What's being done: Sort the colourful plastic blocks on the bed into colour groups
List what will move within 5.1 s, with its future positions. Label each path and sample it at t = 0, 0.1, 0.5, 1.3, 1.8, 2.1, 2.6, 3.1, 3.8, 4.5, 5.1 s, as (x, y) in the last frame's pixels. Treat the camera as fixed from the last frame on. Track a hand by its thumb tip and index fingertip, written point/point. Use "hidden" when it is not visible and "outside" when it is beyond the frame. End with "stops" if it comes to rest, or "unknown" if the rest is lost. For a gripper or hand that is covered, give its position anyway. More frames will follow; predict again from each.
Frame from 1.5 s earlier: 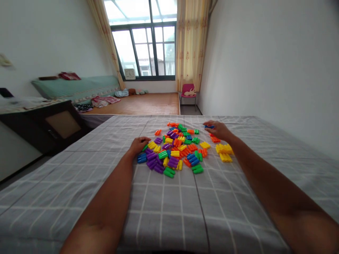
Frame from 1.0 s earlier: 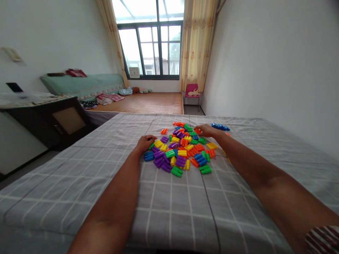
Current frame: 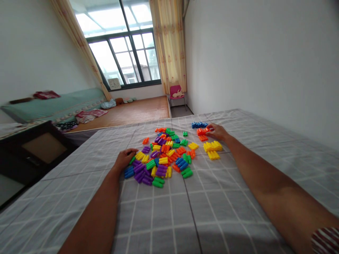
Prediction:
orange plastic block: (158, 130) (158, 130) (158, 130) (158, 130) (158, 130) (158, 130) (158, 130) (170, 135) (178, 144) (214, 130) (212, 132)
right hand: (205, 134)/(207, 129) (206, 135)/(206, 128) (208, 132)/(209, 130) (209, 130)/(210, 128) (169, 141)/(167, 139) (152, 151)/(151, 149) (163, 132)/(162, 130) (167, 137)/(170, 135) (181, 148)/(176, 144) (213, 130)/(218, 132) (215, 131)/(216, 132)

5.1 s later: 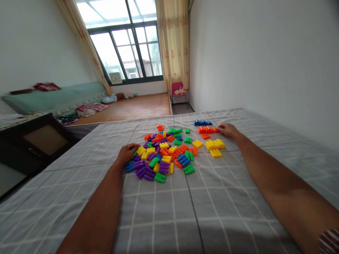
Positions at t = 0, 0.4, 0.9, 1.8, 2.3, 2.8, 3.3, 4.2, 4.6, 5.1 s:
orange plastic block: hidden hidden (170, 138) (171, 137) (208, 125) (195, 129) (177, 138) (217, 126) (215, 128) (216, 130)
purple plastic block: hidden hidden hidden (170, 140) (204, 129) (190, 135) (169, 141) hidden hidden hidden
left hand: (138, 148)/(140, 147) (138, 148)/(140, 147) (138, 148)/(141, 147) (137, 149)/(141, 147) (138, 148)/(140, 147) (138, 148)/(140, 147) (159, 142)/(162, 138) (136, 146)/(137, 145) (136, 147)/(138, 146) (137, 147)/(140, 146)
right hand: (217, 129)/(218, 130) (208, 136)/(207, 134) (205, 135)/(207, 134) (172, 142)/(171, 138) (207, 127)/(206, 124) (195, 134)/(190, 129) (175, 145)/(172, 136) (218, 130)/(212, 126) (218, 131)/(211, 127) (172, 140)/(167, 139)

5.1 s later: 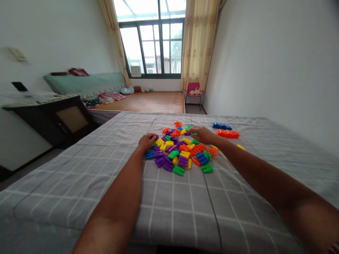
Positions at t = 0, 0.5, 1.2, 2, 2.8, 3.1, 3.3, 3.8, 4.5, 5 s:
orange plastic block: (176, 133) (181, 131) (198, 141) (248, 133) (241, 136) stops
orange plastic block: (178, 124) (178, 124) (178, 124) (178, 124) (178, 124) (178, 124) (178, 124) (177, 125) (189, 129) (200, 133)
right hand: (192, 136)/(186, 134) (183, 132)/(180, 129) (203, 144)/(192, 139) (245, 137)/(243, 131) (246, 131)/(243, 125) (197, 129)/(193, 126) (184, 126)/(180, 123) (176, 128)/(175, 126) (196, 142)/(190, 136) (201, 139)/(197, 136)

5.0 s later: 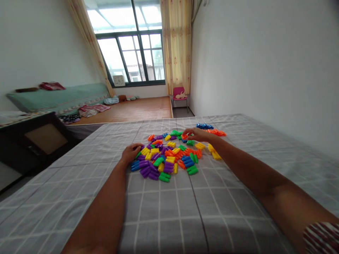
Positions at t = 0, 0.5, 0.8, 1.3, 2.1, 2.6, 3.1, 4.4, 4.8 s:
orange plastic block: (185, 136) (226, 129) (225, 130) (225, 131) (227, 133) stops
orange plastic block: (151, 138) (151, 138) (151, 138) (151, 138) (151, 138) (157, 131) (227, 124) (230, 133) (230, 133)
right hand: (187, 142)/(183, 139) (226, 132)/(224, 127) (225, 134)/(221, 130) (226, 135)/(220, 128) (158, 138)/(156, 134) (153, 135)/(155, 132) (229, 122)/(227, 121) (230, 133)/(229, 132) (231, 132)/(230, 131)

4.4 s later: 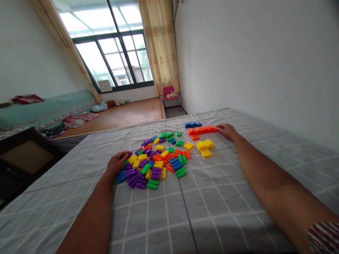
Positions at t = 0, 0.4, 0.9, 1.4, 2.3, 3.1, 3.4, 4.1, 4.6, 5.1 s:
orange plastic block: hidden hidden hidden hidden (162, 158) (162, 158) (171, 157) (166, 142) (206, 120) (204, 135)
right hand: (217, 129)/(216, 128) (217, 128)/(217, 127) (185, 131)/(183, 130) (167, 158)/(162, 156) (154, 147)/(153, 142) (156, 148)/(156, 149) (178, 157)/(172, 155) (166, 147)/(167, 144) (205, 120)/(204, 119) (205, 135)/(202, 133)

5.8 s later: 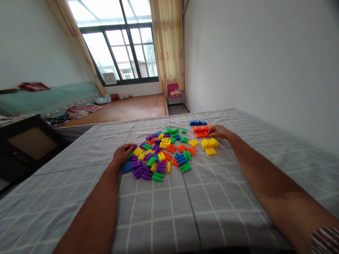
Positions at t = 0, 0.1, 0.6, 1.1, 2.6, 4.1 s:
blue plastic block: (181, 159) (181, 159) (181, 159) hidden (178, 152) (205, 122)
right hand: (211, 137)/(210, 135) (210, 136)/(210, 135) (185, 149)/(181, 146) (165, 161)/(161, 155) (178, 157)/(176, 153) (205, 120)/(206, 121)

